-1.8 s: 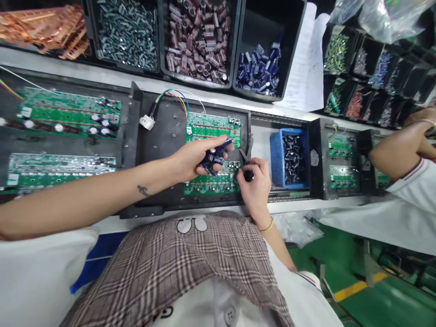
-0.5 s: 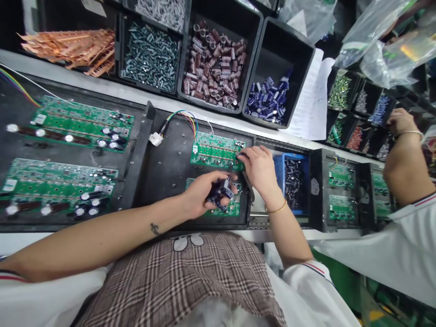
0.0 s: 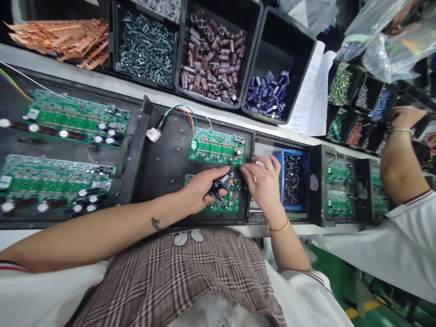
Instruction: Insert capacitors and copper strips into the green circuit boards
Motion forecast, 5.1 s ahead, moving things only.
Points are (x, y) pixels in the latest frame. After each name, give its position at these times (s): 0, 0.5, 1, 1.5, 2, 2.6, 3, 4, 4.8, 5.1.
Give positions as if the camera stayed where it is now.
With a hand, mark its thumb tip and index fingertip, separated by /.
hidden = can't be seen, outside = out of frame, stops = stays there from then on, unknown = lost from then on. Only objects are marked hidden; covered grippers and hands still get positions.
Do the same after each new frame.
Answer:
handful of blue capacitors: (219, 186) (222, 190) (221, 187) (224, 188) (220, 186) (220, 187) (225, 194) (218, 210) (213, 252) (210, 249)
left hand: (230, 168)/(229, 175) (229, 172)/(236, 178) (232, 172)/(235, 173) (231, 167)/(236, 179) (230, 173)/(238, 176) (230, 168)/(230, 179) (233, 181)/(239, 185) (227, 193)/(232, 195) (231, 234)/(235, 241) (235, 234)/(231, 234)
right hand: (242, 168)/(238, 166) (243, 162)/(240, 160) (240, 160)/(237, 160) (238, 171)/(235, 163) (248, 157)/(241, 156) (243, 163)/(240, 156) (250, 166)/(248, 164) (245, 166)/(243, 165) (241, 208)/(236, 203) (237, 204)/(232, 197)

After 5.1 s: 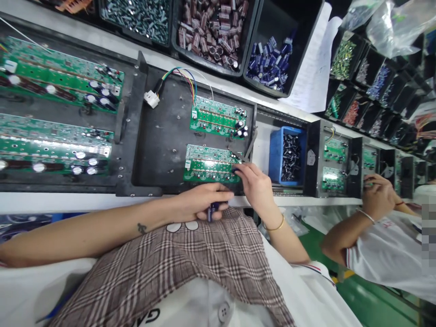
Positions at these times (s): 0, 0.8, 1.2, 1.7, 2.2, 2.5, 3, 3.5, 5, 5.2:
handful of blue capacitors: (213, 210) (216, 200) (216, 201) (223, 213) (218, 203) (217, 220) (215, 205) (217, 208) hidden hidden
left hand: (238, 195)/(234, 198) (231, 178)/(229, 194) (234, 184)/(228, 189) (230, 200)/(236, 203) (231, 184)/(231, 194) (234, 217)/(239, 212) (231, 190)/(235, 193) (235, 192)/(231, 202) (235, 51)/(227, 32) (234, 52)/(231, 35)
right hand: (239, 172)/(233, 166) (239, 175)/(232, 166) (237, 180)/(231, 169) (239, 183)/(233, 177) (238, 198)/(232, 185) (251, 180)/(241, 172) (250, 179)/(240, 172) (251, 180)/(242, 176) (258, 182)/(256, 176) (253, 184)/(250, 176)

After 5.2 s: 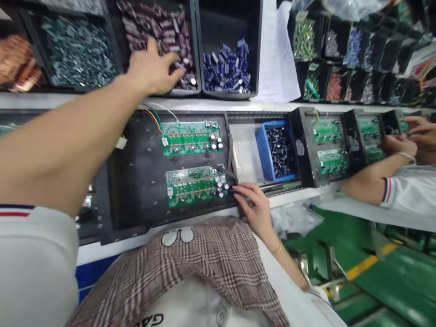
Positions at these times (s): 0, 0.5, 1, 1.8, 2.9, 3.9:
handful of brown capacitors: hidden hidden (160, 127) (181, 191) (158, 184) (154, 189)
single blue capacitor: (233, 191) (232, 193) (230, 194) (216, 199) hidden hidden
right hand: (239, 197)/(234, 190) (235, 198)/(232, 194) (234, 199)/(234, 198) (224, 207)/(207, 199) (194, 150)/(192, 149) (179, 153)/(173, 153)

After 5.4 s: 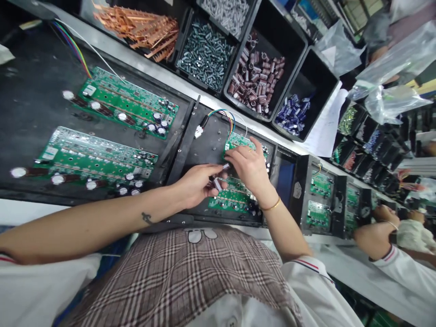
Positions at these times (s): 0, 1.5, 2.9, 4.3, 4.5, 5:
handful of brown capacitors: (218, 179) (218, 246) (207, 257) hidden hidden hidden
left hand: (224, 169)/(227, 171) (235, 232)/(238, 230) (218, 243)/(225, 245) (198, 177)/(199, 158) (197, 176)/(194, 159) (192, 177)/(190, 160)
right hand: (229, 158)/(225, 157) (239, 229)/(236, 216) (222, 212)/(217, 207) (226, 211)/(222, 210) (226, 213)/(222, 212) (221, 216)/(217, 215)

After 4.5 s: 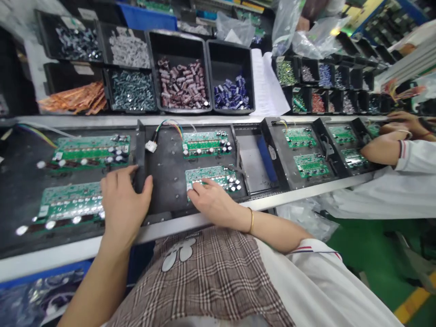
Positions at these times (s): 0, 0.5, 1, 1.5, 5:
right hand: (196, 197)/(194, 199) (192, 202)/(192, 204) (191, 199)/(193, 200) (192, 198)/(193, 200) (242, 200)/(233, 190)

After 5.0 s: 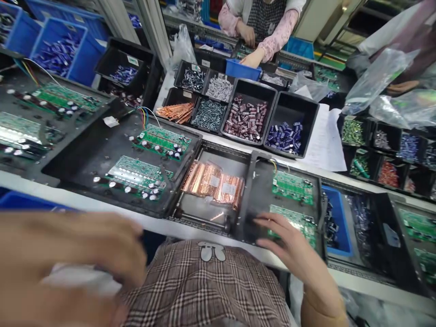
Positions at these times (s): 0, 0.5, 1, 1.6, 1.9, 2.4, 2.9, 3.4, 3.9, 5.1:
bunch of copper strips: hidden hidden hidden hidden (188, 99) (216, 155) (227, 180) (215, 167) (217, 172) (211, 177)
black tray with two green circuit boards: (283, 204) (283, 204) (283, 204) (253, 194) (227, 189) stops

